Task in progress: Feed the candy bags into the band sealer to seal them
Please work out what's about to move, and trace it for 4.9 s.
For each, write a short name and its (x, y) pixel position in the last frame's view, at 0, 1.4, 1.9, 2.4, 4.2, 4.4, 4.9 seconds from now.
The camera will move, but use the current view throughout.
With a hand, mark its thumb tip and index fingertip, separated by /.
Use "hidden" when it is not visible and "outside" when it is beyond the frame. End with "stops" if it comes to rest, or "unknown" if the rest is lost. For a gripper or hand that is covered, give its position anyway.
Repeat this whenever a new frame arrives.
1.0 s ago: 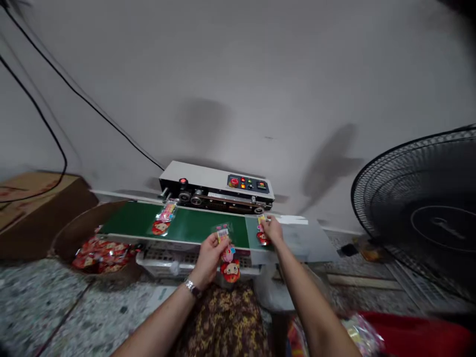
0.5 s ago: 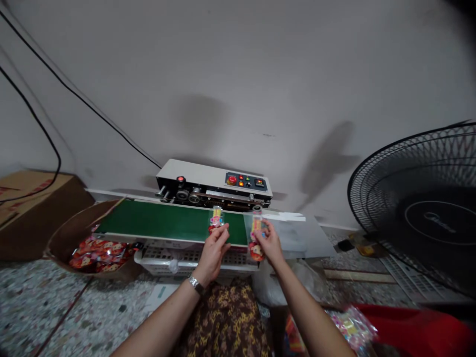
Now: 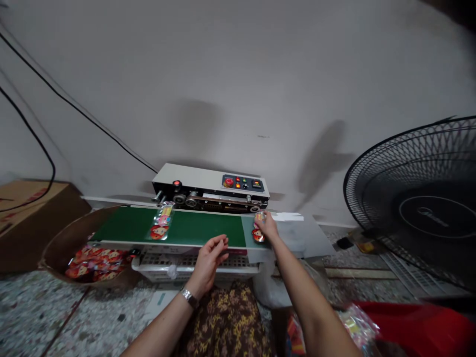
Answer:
bunch of red cartoon candy bags: (358, 327) (367, 318) (370, 321) (384, 326) (219, 243) stops
red cartoon candy bag: hidden hidden hidden hidden (257, 229) (243, 228) (188, 225)
left hand: (223, 242)/(226, 238) (241, 273)/(236, 264) (242, 277)/(234, 265) (240, 277)/(234, 266) (223, 243)/(222, 235) stops
right hand: (256, 220)/(262, 213) (348, 308)/(388, 327) (355, 313)/(394, 332) (367, 315)/(409, 331) (259, 218)/(262, 214) (250, 221)/(251, 214) (263, 223)/(262, 224)

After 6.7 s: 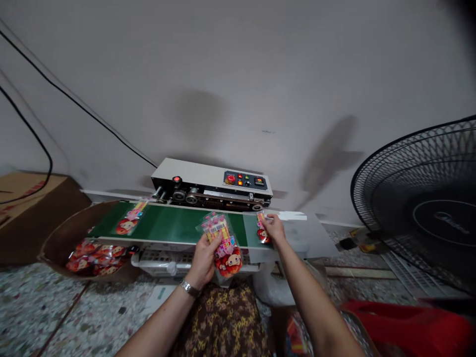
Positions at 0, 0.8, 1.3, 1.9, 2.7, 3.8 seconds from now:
bunch of red cartoon candy bags: (222, 246) (229, 245) (226, 246) (231, 247) (226, 247) (234, 251)
red cartoon candy bag: (263, 228) (187, 221) (187, 221) hidden hidden hidden
red cartoon candy bag: hidden (245, 229) (266, 228) (215, 216) (215, 216) hidden
red cartoon candy bag: hidden hidden hidden hidden (260, 226) (146, 217)
left hand: (222, 236)/(221, 230) (228, 238)/(226, 230) (225, 238)/(223, 232) (231, 239)/(228, 231) (229, 239)/(226, 234) (236, 245)/(238, 236)
right hand: (263, 218)/(267, 216) (255, 224)/(252, 224) (273, 216)/(270, 219) (244, 231)/(242, 233) (266, 215)/(266, 214) (262, 230)/(259, 227)

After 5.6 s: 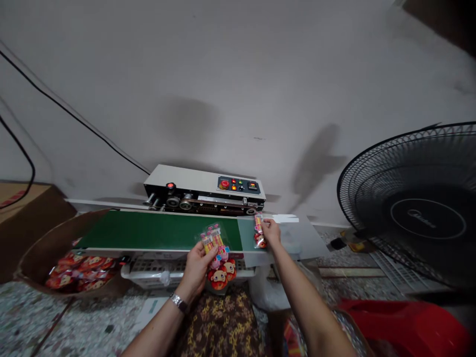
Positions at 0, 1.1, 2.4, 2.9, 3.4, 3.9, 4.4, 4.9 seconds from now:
red cartoon candy bag: (259, 231) (155, 226) hidden hidden hidden hidden hidden hidden
red cartoon candy bag: hidden (256, 231) (111, 225) hidden hidden hidden hidden hidden
red cartoon candy bag: hidden (219, 261) hidden (253, 226) (225, 241) hidden hidden hidden
left hand: (219, 248)/(216, 241) (222, 246)/(219, 241) (216, 248)/(218, 243) (230, 257)/(227, 249) (237, 278)/(236, 274) (230, 284)/(229, 276) stops

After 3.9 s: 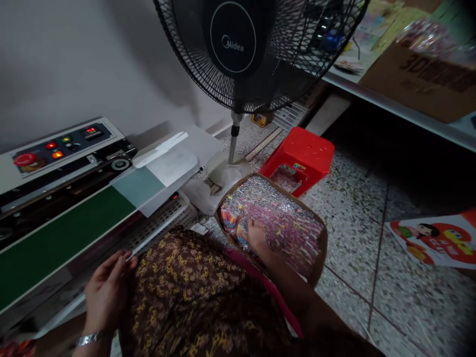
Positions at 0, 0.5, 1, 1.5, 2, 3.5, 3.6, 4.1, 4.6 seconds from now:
bunch of blue cartoon candy bags: (242, 232) (240, 231) (246, 233) (247, 236) (247, 234) (111, 273) (108, 271) (77, 255) (77, 252)
left hand: (127, 259)/(123, 255) (126, 260)/(122, 254) (125, 260)/(122, 255) (126, 260)/(122, 255) (129, 260)/(125, 254) (104, 283)/(102, 251) (100, 282)/(100, 253) (50, 268)/(55, 254) (58, 262)/(54, 251)
right hand: (242, 232)/(248, 221) (238, 237)/(243, 227) (244, 232)/(248, 225) (248, 233)/(251, 224) (250, 229)/(254, 219) (90, 268)/(74, 262) (72, 269)/(56, 257) (85, 251)/(87, 215) (87, 237)/(95, 216)

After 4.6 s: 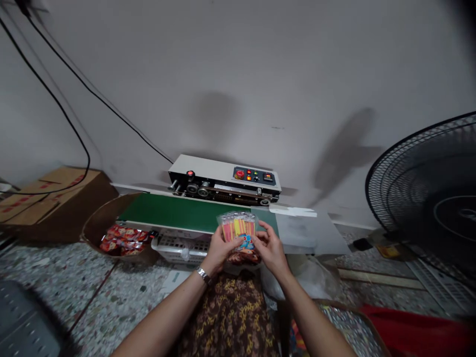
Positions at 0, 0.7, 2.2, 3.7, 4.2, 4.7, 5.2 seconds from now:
bunch of blue cartoon candy bags: (239, 236) (233, 232) (239, 228) (235, 228) (238, 228) (234, 227) (238, 229)
blue cartoon candy bag: hidden (278, 217) (171, 196) hidden hidden hidden hidden
blue cartoon candy bag: hidden hidden (261, 220) (184, 198) hidden hidden hidden
blue cartoon candy bag: hidden hidden hidden (277, 218) (237, 202) stops
blue cartoon candy bag: hidden hidden hidden hidden hidden (277, 219) (246, 205)
left hand: (243, 239)/(235, 226) (234, 235)/(227, 223) (240, 230)/(233, 220) (237, 229)/(231, 219) (241, 230)/(234, 219) (237, 229)/(230, 219) (240, 230)/(233, 219)
right hand: (254, 236)/(258, 225) (284, 213)/(284, 216) (272, 215)/(269, 217) (286, 209)/(284, 212) (253, 215)/(251, 219) (285, 211)/(283, 214) (256, 212)/(254, 212)

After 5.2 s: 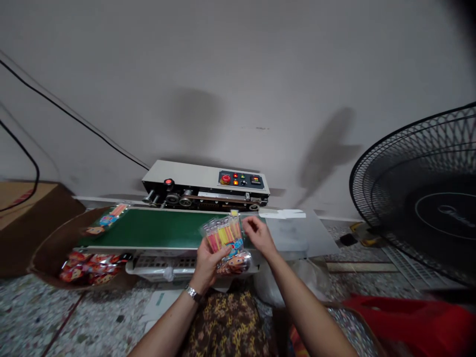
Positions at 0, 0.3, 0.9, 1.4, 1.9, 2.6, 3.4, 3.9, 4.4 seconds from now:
blue cartoon candy bag: hidden hidden (261, 225) (217, 215) (217, 215) hidden hidden hidden hidden
blue cartoon candy bag: hidden hidden hidden hidden (259, 232) (232, 216) (232, 216) hidden hidden
right hand: (246, 222)/(244, 223) (248, 227)/(246, 230) (268, 213)/(267, 216) (244, 227)/(242, 230) (268, 217)/(266, 219) (246, 222)/(244, 223) (240, 234)/(240, 225) (273, 216)/(272, 217) (265, 216)/(264, 218)

